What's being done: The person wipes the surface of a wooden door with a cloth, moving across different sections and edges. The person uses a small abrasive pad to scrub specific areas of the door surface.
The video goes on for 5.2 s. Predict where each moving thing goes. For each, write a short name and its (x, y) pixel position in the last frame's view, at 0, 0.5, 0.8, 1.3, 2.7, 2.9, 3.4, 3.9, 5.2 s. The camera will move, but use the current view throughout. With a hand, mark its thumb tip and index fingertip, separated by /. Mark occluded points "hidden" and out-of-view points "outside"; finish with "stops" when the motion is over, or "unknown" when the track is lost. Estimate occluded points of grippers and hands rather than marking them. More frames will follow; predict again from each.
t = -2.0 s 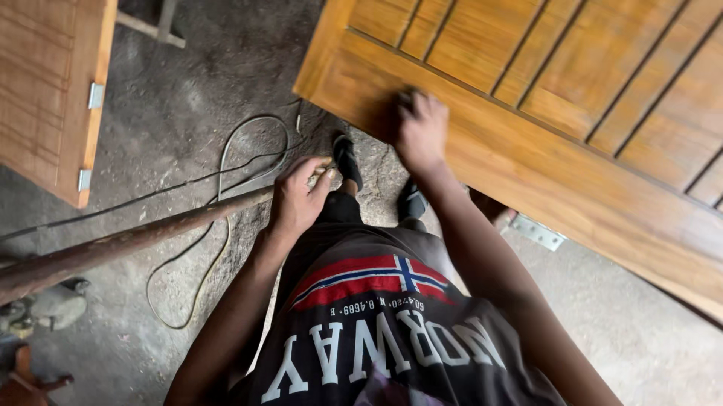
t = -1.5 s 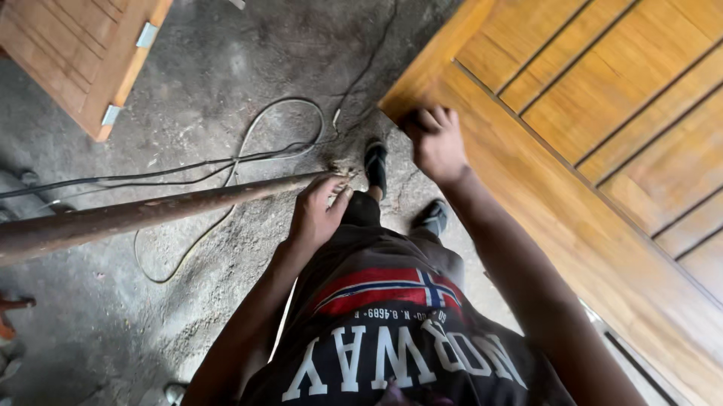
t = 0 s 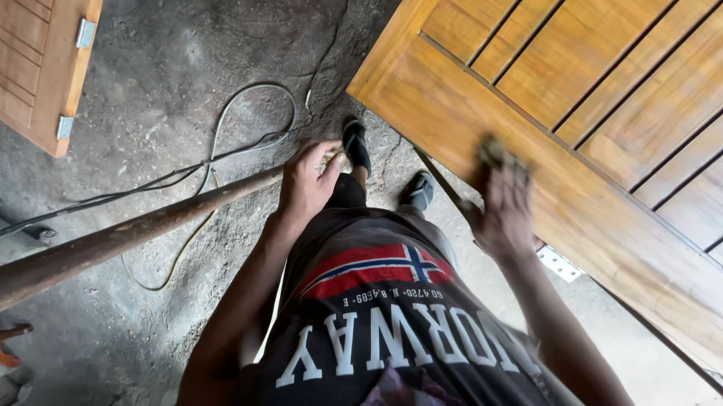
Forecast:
small stained brown cloth: (495, 158) (441, 104) (405, 46) (681, 286) (508, 208) (569, 257) (702, 400) outside outside
left hand: (341, 160)/(339, 144) (340, 154)/(338, 137) (358, 156)/(358, 142) (397, 155)/(399, 141) (372, 328)/(370, 316) (359, 338)/(356, 326) (566, 385)/(566, 365) outside (565, 335)/(580, 326)
right hand: (459, 200)/(493, 157) (386, 135)/(419, 85) (372, 99)/(406, 55) (671, 237)/(721, 263) (526, 222)/(512, 208) (567, 266)/(559, 255) (709, 403)/(711, 405) outside outside

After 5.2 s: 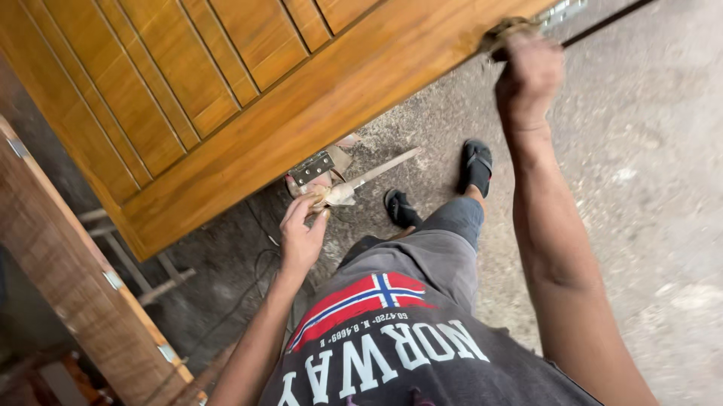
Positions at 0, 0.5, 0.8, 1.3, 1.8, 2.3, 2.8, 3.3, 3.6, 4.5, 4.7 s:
small stained brown cloth: (508, 35) (460, 74) (471, 63) (518, 29) (412, 76) outside outside outside outside outside outside
left hand: (324, 213)/(317, 198) (311, 209)/(308, 189) (322, 213)/(320, 193) (320, 213)/(315, 193) (300, 212)/(292, 195) (297, 194)/(281, 178) (316, 128)/(288, 113) (317, 135)/(280, 127) (322, 139)/(285, 132) (342, 118)/(308, 103) (348, 105)/(313, 88)
right hand: (511, 49)/(500, 37) (425, 67)/(471, 54) (453, 40)/(498, 33) (468, 34)/(519, 22) (385, 125)/(403, 84) (487, 2)/outside outside outside outside (404, 16)/outside outside

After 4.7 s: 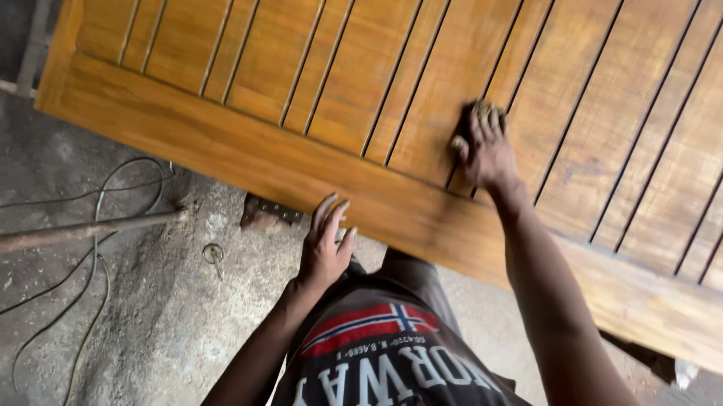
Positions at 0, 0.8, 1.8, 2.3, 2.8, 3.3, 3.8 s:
small stained brown cloth: (483, 115) outside (372, 153) (224, 69) (239, 64) (230, 38) (216, 16)
left hand: (352, 230)/(344, 200) (356, 202)/(341, 178) (339, 227)/(323, 205) (229, 155)/(213, 134) (257, 84)/(251, 80) (243, 49)/(238, 49) (231, 32)/(225, 34)
right hand: (458, 139)/(478, 106) outside (379, 168)/(363, 149) (276, 140)/(266, 127) (335, 172)/(336, 160) (304, 190)/(303, 178) (252, 109)/(247, 92)

